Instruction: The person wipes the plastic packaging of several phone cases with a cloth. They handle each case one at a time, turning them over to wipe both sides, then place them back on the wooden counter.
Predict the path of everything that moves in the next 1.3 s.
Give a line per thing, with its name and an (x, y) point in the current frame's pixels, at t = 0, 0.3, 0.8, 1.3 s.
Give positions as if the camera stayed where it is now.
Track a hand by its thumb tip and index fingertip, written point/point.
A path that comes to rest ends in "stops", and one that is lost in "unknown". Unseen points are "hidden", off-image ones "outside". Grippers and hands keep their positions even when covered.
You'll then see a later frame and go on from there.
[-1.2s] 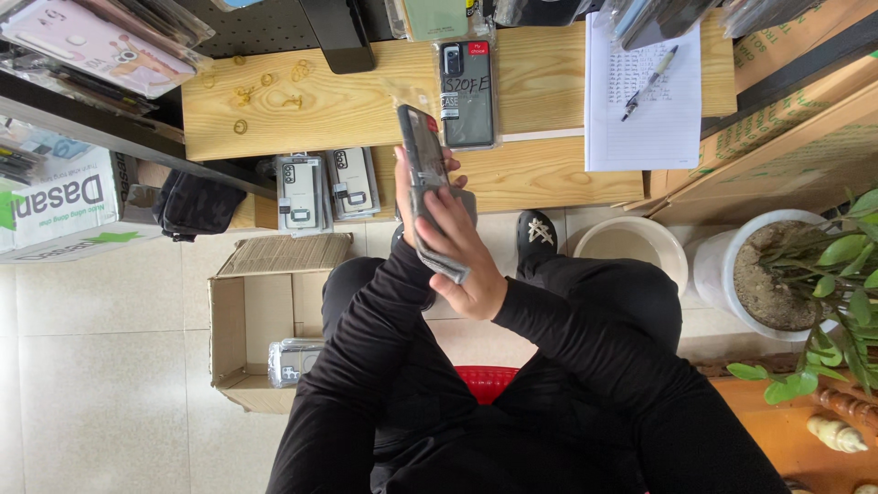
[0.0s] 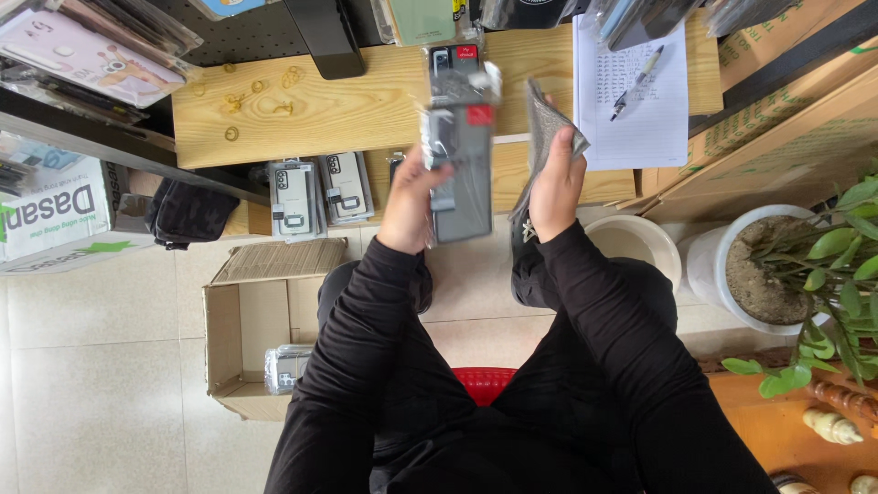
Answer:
dark phone case in clear packaging with red label: (460, 170) (410, 130) (446, 142) (448, 141)
grey wiping cloth: (539, 151) (486, 195) (485, 208) (483, 206)
left hand: (458, 177)/(454, 129) (402, 142)/(386, 119) (464, 164)/(455, 143) (466, 164)/(455, 136)
right hand: (569, 130)/(554, 113) (518, 146)/(498, 148) (514, 175)/(503, 169) (500, 166)/(484, 159)

